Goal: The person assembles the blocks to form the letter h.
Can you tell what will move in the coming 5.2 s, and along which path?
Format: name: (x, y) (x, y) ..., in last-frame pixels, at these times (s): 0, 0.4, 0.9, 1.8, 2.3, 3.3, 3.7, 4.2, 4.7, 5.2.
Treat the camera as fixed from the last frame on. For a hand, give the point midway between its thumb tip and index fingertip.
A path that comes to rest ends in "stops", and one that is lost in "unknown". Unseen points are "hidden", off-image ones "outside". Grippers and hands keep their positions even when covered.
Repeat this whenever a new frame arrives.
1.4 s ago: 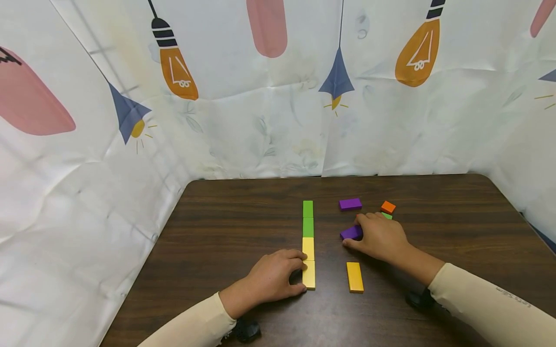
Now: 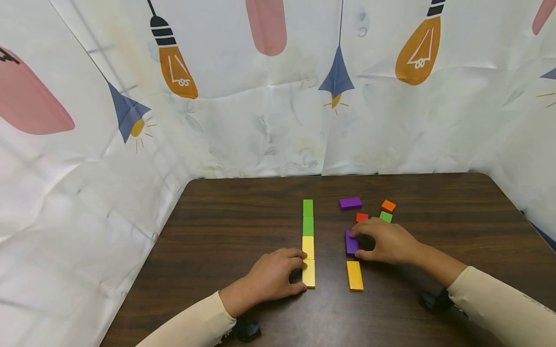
right hand: (347, 249) (346, 253) (346, 253) (347, 254) (348, 249) (349, 209) (347, 205) (344, 205) (344, 204) (336, 206)

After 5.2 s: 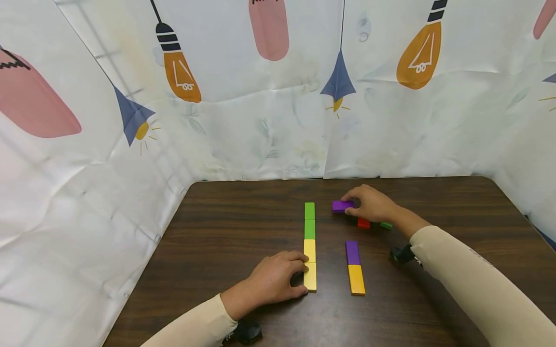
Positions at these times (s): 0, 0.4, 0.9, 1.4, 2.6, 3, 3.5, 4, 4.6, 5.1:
long purple block: (343, 206) (337, 214) (330, 224) (328, 230) stops
small red block: (364, 223) (364, 223) (364, 223) (364, 223) (364, 223) (364, 223) (364, 223) (364, 221) (357, 222) (348, 224)
right hand: (337, 208) (331, 217) (324, 226) (322, 235) (322, 231) (338, 228) (353, 225) (356, 224) (348, 224) (340, 227)

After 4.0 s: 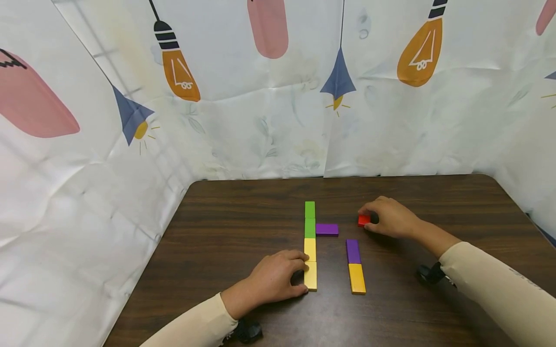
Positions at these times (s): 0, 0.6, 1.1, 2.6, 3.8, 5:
small red block: (364, 220) (357, 221) (349, 222) (344, 227) stops
right hand: (356, 223) (349, 223) (341, 226) (343, 224) (382, 213) (380, 222)

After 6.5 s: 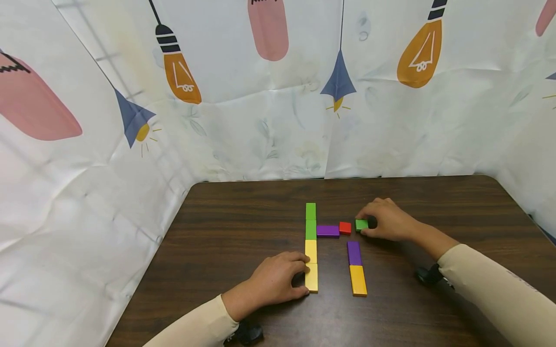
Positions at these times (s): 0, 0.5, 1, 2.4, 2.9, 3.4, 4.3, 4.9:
right hand: (353, 229) (349, 231) (348, 232) (363, 239) (349, 266) (348, 273) (354, 273) (383, 216)

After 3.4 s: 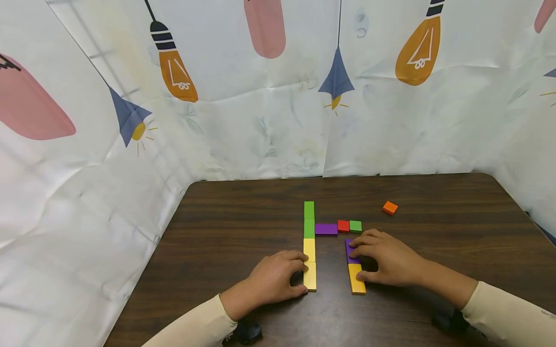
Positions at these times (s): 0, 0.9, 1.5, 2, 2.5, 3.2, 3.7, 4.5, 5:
small orange block: (390, 208) (390, 208) (390, 208) (389, 207) (390, 207) (382, 211) (373, 222) (360, 235) (357, 235)
right hand: (347, 271) (353, 271) (381, 214) (385, 210) (385, 211) (380, 215) (371, 227) (357, 239) (355, 240)

